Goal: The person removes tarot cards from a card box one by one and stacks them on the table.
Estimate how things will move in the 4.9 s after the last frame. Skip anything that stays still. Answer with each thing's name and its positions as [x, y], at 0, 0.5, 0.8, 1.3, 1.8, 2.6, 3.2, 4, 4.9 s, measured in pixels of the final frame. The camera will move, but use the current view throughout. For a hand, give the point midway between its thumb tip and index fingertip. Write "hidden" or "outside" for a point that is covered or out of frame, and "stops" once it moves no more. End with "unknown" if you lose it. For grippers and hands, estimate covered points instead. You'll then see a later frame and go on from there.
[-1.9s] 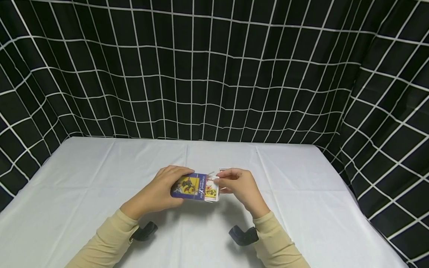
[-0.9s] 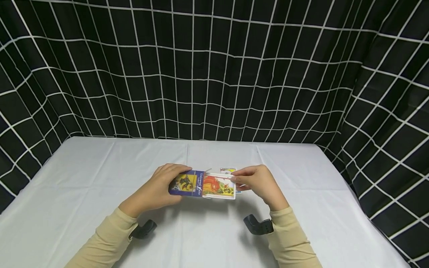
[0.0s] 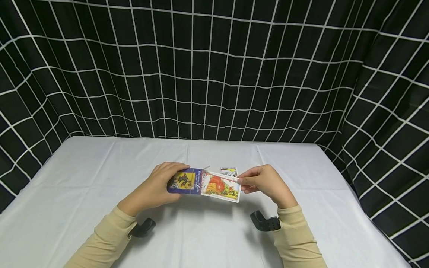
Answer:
red and yellow tarot card: [221, 187] [224, 187] [225, 179] [229, 171] [232, 173] [230, 176] [230, 178] [230, 180] [226, 174]
right hand: [246, 177] [248, 177] [251, 175] [252, 176] [249, 178] [246, 183] [246, 186] [247, 188] [243, 172]

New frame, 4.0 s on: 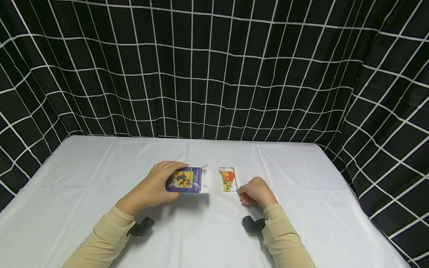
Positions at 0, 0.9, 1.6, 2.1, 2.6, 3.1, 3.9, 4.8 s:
red and yellow tarot card: [229, 179] [223, 171] stops
right hand: [247, 188] [243, 172] [229, 172] [224, 174] [220, 175] [218, 176] [224, 173] [227, 171]

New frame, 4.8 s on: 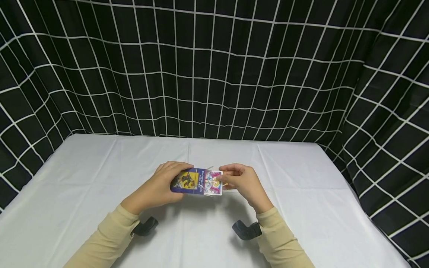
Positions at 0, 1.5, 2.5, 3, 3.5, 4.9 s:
purple tarot card box: [188, 181] [186, 179] [186, 179] [180, 178] stops
blue and pink angel tarot card: [212, 183] [215, 182] [218, 182] [217, 183] [218, 178] [231, 174]
left hand: [200, 176] [197, 174] [197, 173] [193, 173] stops
right hand: [228, 170] [235, 170] [240, 170] [241, 174] [243, 174] [246, 180]

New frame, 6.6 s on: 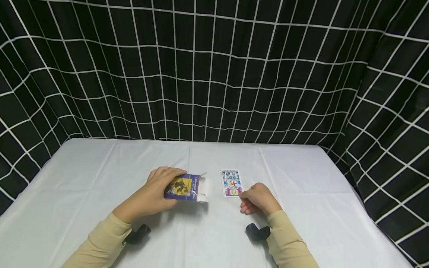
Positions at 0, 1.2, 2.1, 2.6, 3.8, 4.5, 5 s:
blue and pink angel tarot card: [232, 183] [230, 173] stops
right hand: [248, 192] [231, 179] [219, 184] [217, 184] [223, 179] [231, 180] [235, 180]

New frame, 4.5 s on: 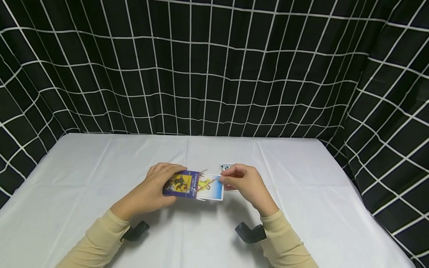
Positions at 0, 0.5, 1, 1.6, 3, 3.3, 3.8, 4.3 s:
tarot card with yellow figure, wands and blue sky: [209, 187] [211, 187] [215, 186] [219, 181] [229, 171] [230, 173] stops
right hand: [229, 174] [233, 174] [241, 174] [245, 172] [250, 174] [248, 178] [247, 179] [245, 181]

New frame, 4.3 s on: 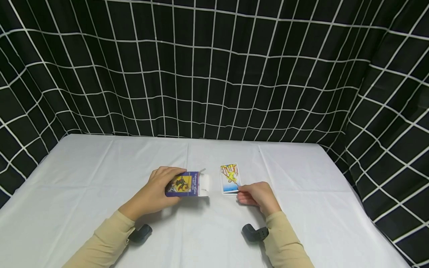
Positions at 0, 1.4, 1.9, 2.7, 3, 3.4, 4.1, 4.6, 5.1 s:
tarot card with yellow figure, wands and blue sky: [231, 178] [230, 181] [230, 182] [228, 182] [228, 181] [227, 180] [223, 173] stops
right hand: [246, 184] [248, 181] [237, 171] [238, 170] [236, 169] [234, 175] [234, 161] [224, 174] [219, 178]

